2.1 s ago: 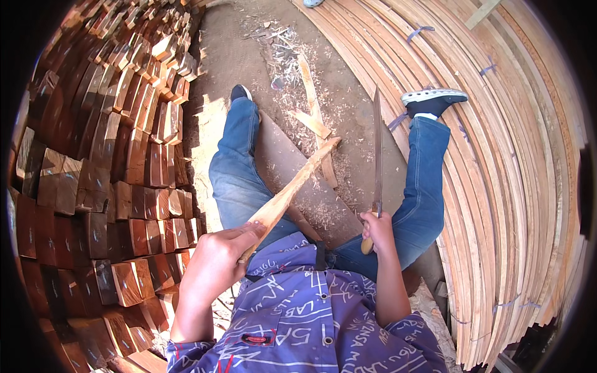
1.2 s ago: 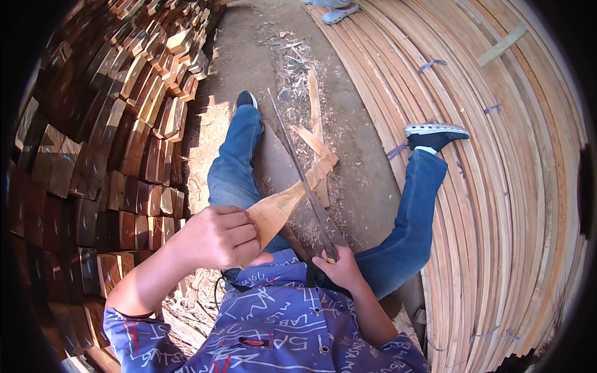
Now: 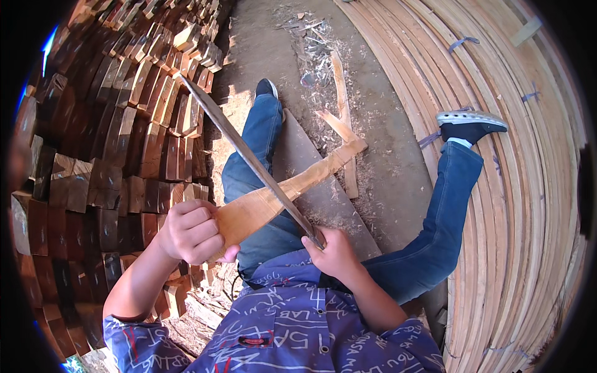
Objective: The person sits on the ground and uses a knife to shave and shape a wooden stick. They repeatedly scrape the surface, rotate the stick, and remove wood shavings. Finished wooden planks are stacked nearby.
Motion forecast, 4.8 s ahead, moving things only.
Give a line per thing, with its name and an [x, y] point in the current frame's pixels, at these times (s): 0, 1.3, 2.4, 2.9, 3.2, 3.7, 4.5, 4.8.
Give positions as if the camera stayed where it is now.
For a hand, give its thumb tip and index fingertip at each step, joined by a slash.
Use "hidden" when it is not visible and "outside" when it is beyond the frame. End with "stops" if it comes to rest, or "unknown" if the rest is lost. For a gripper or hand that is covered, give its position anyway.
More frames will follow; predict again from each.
long machete knife: [256, 165] [285, 161] [278, 166] [242, 173] [293, 170] [299, 162] [226, 176] [328, 164]
left hand: [238, 239]/[204, 241] [232, 239]/[202, 242] [225, 234]/[196, 237] [222, 232]/[195, 231] [219, 229]/[194, 229] [223, 225]/[199, 224] [220, 223]/[195, 219] [223, 231]/[198, 226]
right hand: [304, 240]/[313, 240] [316, 225]/[321, 224] [323, 225]/[326, 222] [314, 231]/[318, 227] [323, 224]/[328, 223] [329, 218]/[333, 218] [313, 229]/[318, 229] [344, 214]/[347, 216]

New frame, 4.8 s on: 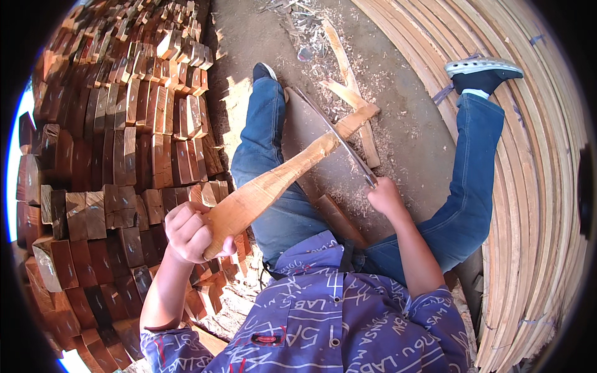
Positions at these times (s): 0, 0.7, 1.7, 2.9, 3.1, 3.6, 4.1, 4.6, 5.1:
carved wooden stick: [292, 169] [289, 161] [288, 165] [286, 153] [283, 155] [283, 159] [278, 161] [281, 165] [286, 158]
long machete knife: [338, 136] [280, 135] [298, 145] [312, 118] [264, 135] [324, 141] [260, 126] [328, 135] [282, 124]
left hand: [229, 232]/[204, 232] [219, 217]/[194, 217] [218, 223]/[195, 225] [216, 206]/[189, 205] [217, 207]/[190, 207] [214, 205]/[191, 209] [217, 205]/[192, 211] [220, 211]/[196, 217] [215, 205]/[191, 213]
right hand: [364, 187]/[368, 188] [331, 198]/[339, 199] [338, 201]/[344, 201] [330, 198]/[339, 203] [336, 197]/[341, 197] [343, 197]/[349, 198] [320, 201]/[330, 202] [350, 191]/[355, 194] [327, 192]/[332, 190]

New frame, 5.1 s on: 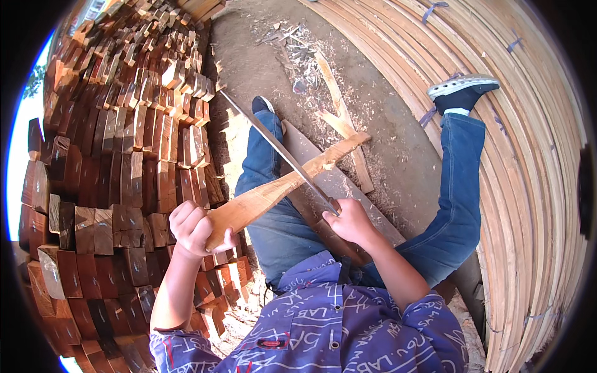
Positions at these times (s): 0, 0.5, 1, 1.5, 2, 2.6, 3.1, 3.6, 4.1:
carved wooden stick: [289, 182] [290, 182] [278, 178] [273, 180] [284, 199] [294, 201] [297, 210] [298, 207] [296, 200]
long machete knife: [284, 153] [364, 153] [353, 163] [339, 151] [255, 168] [250, 197] [257, 218] [348, 162] [288, 189]
left hand: [227, 223]/[205, 229] [231, 225]/[208, 230] [232, 234]/[204, 204] [223, 213]/[197, 215] [245, 242]/[233, 239] [251, 256]/[242, 251] [251, 267]/[245, 265] [247, 265]/[242, 266] [237, 261]/[232, 263]
right hand: [325, 214]/[330, 212] [375, 204]/[379, 208] [364, 208]/[374, 209] [349, 216]/[359, 222] [316, 226]/[325, 226] [322, 236]/[328, 236] [331, 244]/[336, 239] [360, 213]/[367, 217] [335, 229]/[340, 227]

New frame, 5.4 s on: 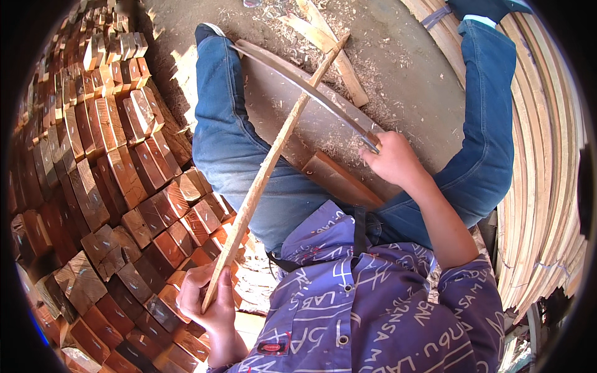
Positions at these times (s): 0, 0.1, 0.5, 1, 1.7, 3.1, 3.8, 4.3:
carved wooden stick: [271, 159] [269, 159] [267, 167] [270, 175] [260, 160] [283, 175] [284, 175] [278, 172]
long machete knife: [314, 93] [262, 115] [249, 134] [347, 68] [208, 151] [338, 79] [335, 64] [210, 138]
left hand: [226, 267]/[217, 269] [225, 268]/[215, 270] [227, 262]/[221, 267] [239, 267]/[227, 268] [206, 261]/[206, 263] [235, 284]/[233, 282] [233, 284]/[228, 282] [222, 282]/[216, 277]
right hand: [364, 153]/[376, 152] [337, 168]/[351, 164] [333, 165]/[337, 158] [384, 128]/[389, 129] [307, 193]/[321, 186] [370, 131]/[376, 130] [370, 124]/[376, 124] [312, 169]/[322, 165]

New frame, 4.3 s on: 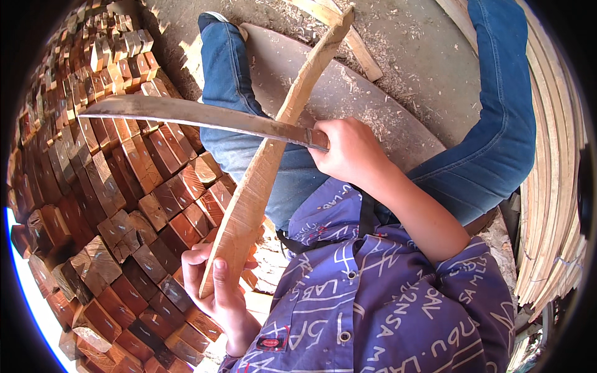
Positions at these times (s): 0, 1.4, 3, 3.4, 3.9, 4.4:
carved wooden stick: [274, 144] [283, 144] [274, 150] [264, 133] [273, 131] [272, 126]
long machete knife: [211, 117] [271, 93] [236, 111] [231, 101] [262, 82] [261, 71]
left hand: [215, 256]/[212, 251] [230, 253]/[228, 250] [240, 261]/[242, 259] [214, 240]/[214, 242] [226, 245]/[229, 243] [222, 243]/[223, 244]
right hand: [316, 141]/[328, 137] [350, 138]/[356, 131] [343, 145]/[349, 138] [320, 152]/[326, 146] [346, 139]/[352, 133] [344, 128]/[352, 124]

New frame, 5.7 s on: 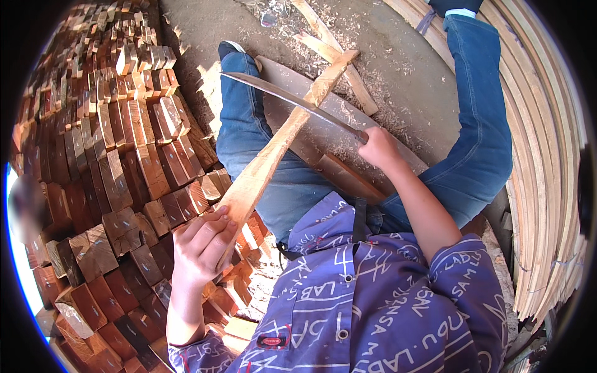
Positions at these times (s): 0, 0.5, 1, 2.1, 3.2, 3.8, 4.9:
carved wooden stick: [278, 145] [253, 159] [250, 182] [256, 150] [207, 121] [202, 102] [198, 76]
long machete knife: [299, 102] [313, 90] [338, 89] [330, 77] [329, 58] [322, 61] [364, 68]
left hand: [229, 234]/[230, 227] [235, 228]/[233, 223] [252, 217]/[242, 216] [254, 188]/[243, 182] [215, 136]/[186, 130] [194, 125]/[164, 123] [189, 94]/[160, 92]
right hand: [358, 145]/[361, 142] [369, 136]/[372, 133] [375, 131]/[381, 134] [357, 124]/[365, 127] [358, 111]/[365, 112] [359, 106]/[366, 110] [359, 113]/[371, 120]

